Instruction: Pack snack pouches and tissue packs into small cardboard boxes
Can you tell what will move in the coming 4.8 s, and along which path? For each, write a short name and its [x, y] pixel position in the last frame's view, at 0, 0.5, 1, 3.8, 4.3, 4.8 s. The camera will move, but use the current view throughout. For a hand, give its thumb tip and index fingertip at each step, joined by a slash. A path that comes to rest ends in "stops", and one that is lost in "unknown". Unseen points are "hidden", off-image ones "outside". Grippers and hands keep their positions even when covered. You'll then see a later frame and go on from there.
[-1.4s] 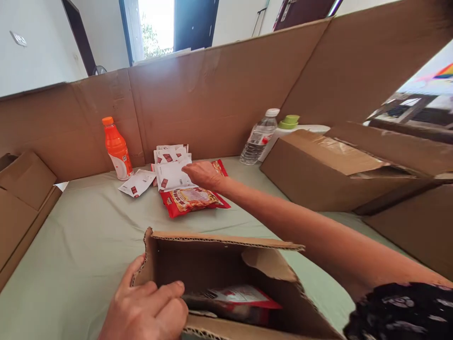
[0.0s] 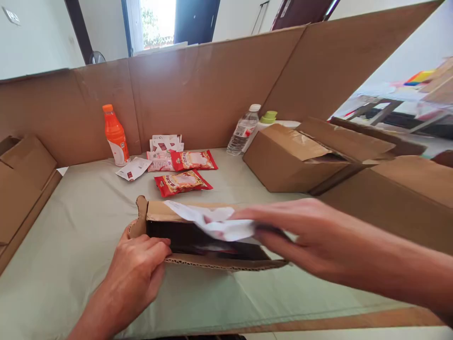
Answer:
long cardboard box: [209, 241] [198, 243] [194, 243] [197, 237] [200, 234] [202, 239]
white pouch with brown squares: [212, 222] [194, 232] [181, 239] [197, 237] stops
white pouch with brown squares: [134, 169] [134, 169] [134, 169] [129, 156] [184, 216] hidden
left hand: [154, 255]/[168, 267] [151, 258]/[165, 265] [155, 260]/[169, 265] [170, 248]/[177, 255] [155, 247]/[174, 249] [152, 250]/[175, 247]

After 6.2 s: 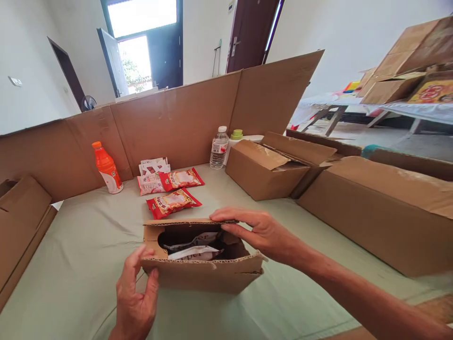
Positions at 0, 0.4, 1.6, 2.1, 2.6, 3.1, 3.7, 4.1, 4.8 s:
long cardboard box: [202, 257] [203, 265] [157, 262] [178, 271] [210, 284] [205, 284] [210, 292] [218, 292] [200, 275]
white pouch with brown squares: [154, 168] [154, 168] [155, 168] [174, 154] [222, 230] [168, 261] [180, 261] [188, 258] hidden
left hand: [151, 267]/[145, 246] [150, 297]/[160, 294] [173, 246]/[172, 233] unknown
right hand: [221, 222]/[210, 223] [215, 226]/[206, 227] [162, 171]/[164, 166] [189, 154]/[190, 159] [271, 228]/[259, 230] [218, 254]/[210, 260] [221, 252]/[211, 266] [224, 238]/[197, 227] [243, 279]/[218, 245]

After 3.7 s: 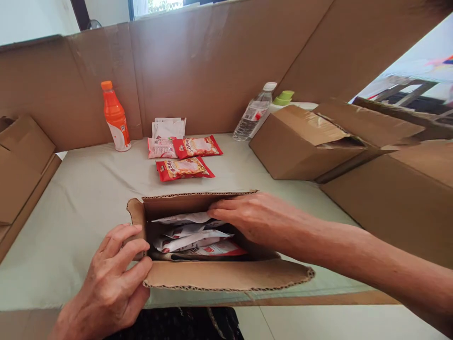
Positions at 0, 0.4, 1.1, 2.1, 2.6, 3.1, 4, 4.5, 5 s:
long cardboard box: [209, 246] [219, 242] [205, 226] [196, 226] [201, 226] [255, 223] outside [443, 174] [352, 180]
white pouch with brown squares: [185, 218] [199, 216] hidden hidden hidden hidden hidden hidden hidden
medium cardboard box: [16, 186] [16, 186] [16, 186] [16, 186] [16, 186] [16, 186] [16, 186] [16, 186] outside
left hand: [135, 267]/[154, 269] [139, 273]/[157, 266] [149, 241]/[160, 220] [164, 247]/[175, 225] [142, 248]/[158, 231] [180, 224]/[207, 214] [275, 246]/[296, 228] [105, 253]/[115, 237] outside
right hand: [230, 214]/[215, 226] [245, 201]/[217, 187] [251, 239]/[235, 208] [225, 265]/[204, 229] [232, 258]/[208, 223] [298, 263]/[280, 222] [409, 217]/outside unknown

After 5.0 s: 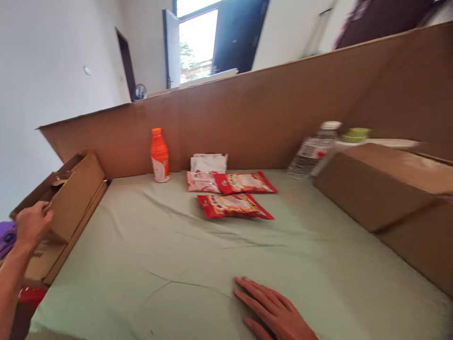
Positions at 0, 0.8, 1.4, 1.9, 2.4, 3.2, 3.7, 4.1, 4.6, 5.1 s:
red snack pouch: [234, 206] [228, 200] [214, 218] [195, 245] [206, 258] stops
red snack pouch: [245, 182] [245, 182] [245, 182] [245, 182] [245, 182] [280, 166] [216, 236] [184, 239] [196, 253] [197, 241]
medium cardboard box: [55, 203] [216, 224] [223, 247] [210, 264] [216, 252] [224, 229] [213, 270] [204, 270] [207, 260] [210, 256]
left hand: [53, 211]/[54, 207] [148, 255]/[161, 255] [162, 263]/[177, 271] [166, 262]/[176, 266] [167, 270]/[182, 276] [171, 269]/[187, 272] [171, 273]/[178, 281] [170, 276]/[178, 282] [171, 275]/[177, 283] [172, 266]/[183, 272]
right hand: [250, 315]/[231, 293] [244, 216]/[231, 202] unknown

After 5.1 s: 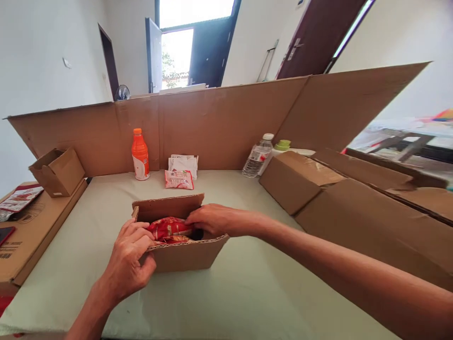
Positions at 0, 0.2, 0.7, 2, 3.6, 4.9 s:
red snack pouch: [170, 229] [170, 229] [174, 219] hidden hidden hidden
medium cardboard box: [178, 236] [192, 230] [190, 222] [259, 214] [281, 184] [281, 184]
small cardboard box: [58, 173] [58, 173] [58, 173] [58, 173] [58, 173] [157, 234]
left hand: [147, 251]/[157, 253] [145, 251]/[157, 251] [144, 235]/[138, 214] [154, 244]/[168, 229] [139, 280]/[149, 263] [119, 250]/[126, 257]
right hand: [197, 225]/[194, 234] [194, 228]/[191, 237] [220, 204]/[207, 201] [236, 255]/[219, 227] [200, 238]/[196, 232] [179, 216]/[175, 219]

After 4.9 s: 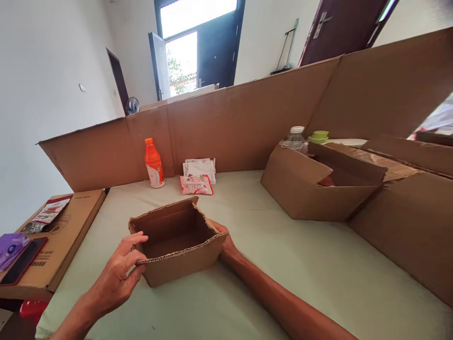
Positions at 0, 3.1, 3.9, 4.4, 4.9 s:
small cardboard box: [177, 243] [187, 240] [185, 239] [186, 238] [188, 234]
white printed pouch: [200, 168] hidden [177, 241] [188, 242] [201, 243]
left hand: [138, 260]/[146, 268] [154, 263]/[156, 251] [153, 258]/[155, 248] [165, 270]/[175, 251] [160, 251]/[176, 249]

